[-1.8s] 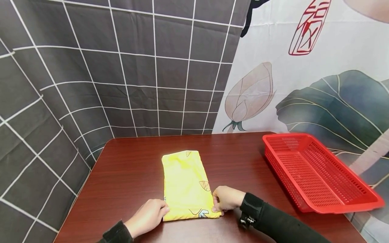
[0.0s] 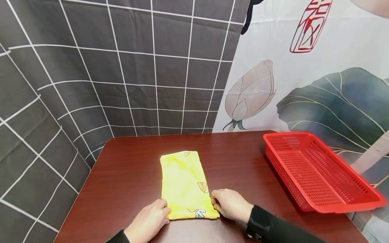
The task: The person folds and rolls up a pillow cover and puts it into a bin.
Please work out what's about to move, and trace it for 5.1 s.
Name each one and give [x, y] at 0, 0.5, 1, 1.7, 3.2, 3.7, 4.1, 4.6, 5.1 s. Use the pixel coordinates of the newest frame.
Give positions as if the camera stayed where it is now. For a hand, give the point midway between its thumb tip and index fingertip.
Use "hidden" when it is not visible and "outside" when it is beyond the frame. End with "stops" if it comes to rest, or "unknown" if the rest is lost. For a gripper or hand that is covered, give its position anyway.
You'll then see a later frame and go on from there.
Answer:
yellow patterned pillow cover: [184, 185] [184, 185] [184, 185] [191, 190] stops
right hand: [216, 208] [214, 217] [213, 215] [218, 228] [219, 222] [219, 221] [220, 221] [213, 224] [218, 226]

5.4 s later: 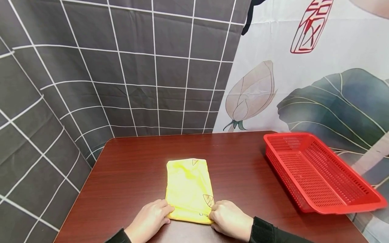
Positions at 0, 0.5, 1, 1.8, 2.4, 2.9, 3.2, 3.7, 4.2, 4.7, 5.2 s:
left hand: [175, 218] [174, 216] [173, 212] [173, 215] [172, 214] [173, 213] [172, 213] [171, 221] [168, 225] [171, 220] [173, 214]
right hand: [218, 226] [218, 224] [217, 222] [217, 222] [217, 217] [213, 221] [212, 227] [214, 223] [214, 222] [213, 222] [213, 218]

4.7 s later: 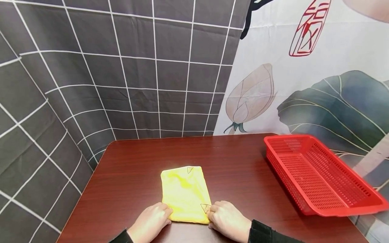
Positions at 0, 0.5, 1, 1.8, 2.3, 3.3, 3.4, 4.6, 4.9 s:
left hand: [172, 222] [174, 216] [174, 212] [174, 211] [173, 212] [173, 213] [173, 212] [169, 217] [170, 214]
right hand: [214, 225] [214, 220] [213, 220] [213, 220] [213, 210] [208, 224] [207, 222] [209, 224] [208, 216]

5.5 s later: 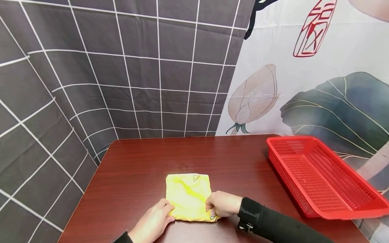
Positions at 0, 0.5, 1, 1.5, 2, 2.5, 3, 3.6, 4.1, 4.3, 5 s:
right hand: [215, 216] [217, 214] [217, 213] [214, 216] [215, 218] [215, 215] [215, 215] [215, 213] [210, 214] [209, 214] [209, 208]

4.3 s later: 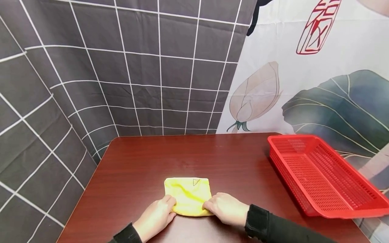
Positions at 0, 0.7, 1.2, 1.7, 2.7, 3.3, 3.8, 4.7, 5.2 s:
right hand: [210, 212] [209, 206] [211, 213] [211, 212] [211, 209] [216, 208] [216, 203] [218, 213] [215, 205]

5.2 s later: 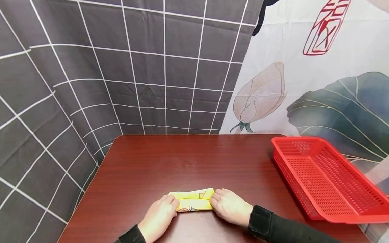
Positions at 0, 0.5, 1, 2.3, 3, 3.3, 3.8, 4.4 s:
left hand: [178, 213] [179, 209] [180, 207] [180, 199] [180, 205] stops
right hand: [217, 206] [216, 200] [216, 195] [213, 202] [216, 203] [216, 200] [215, 199] [216, 207]

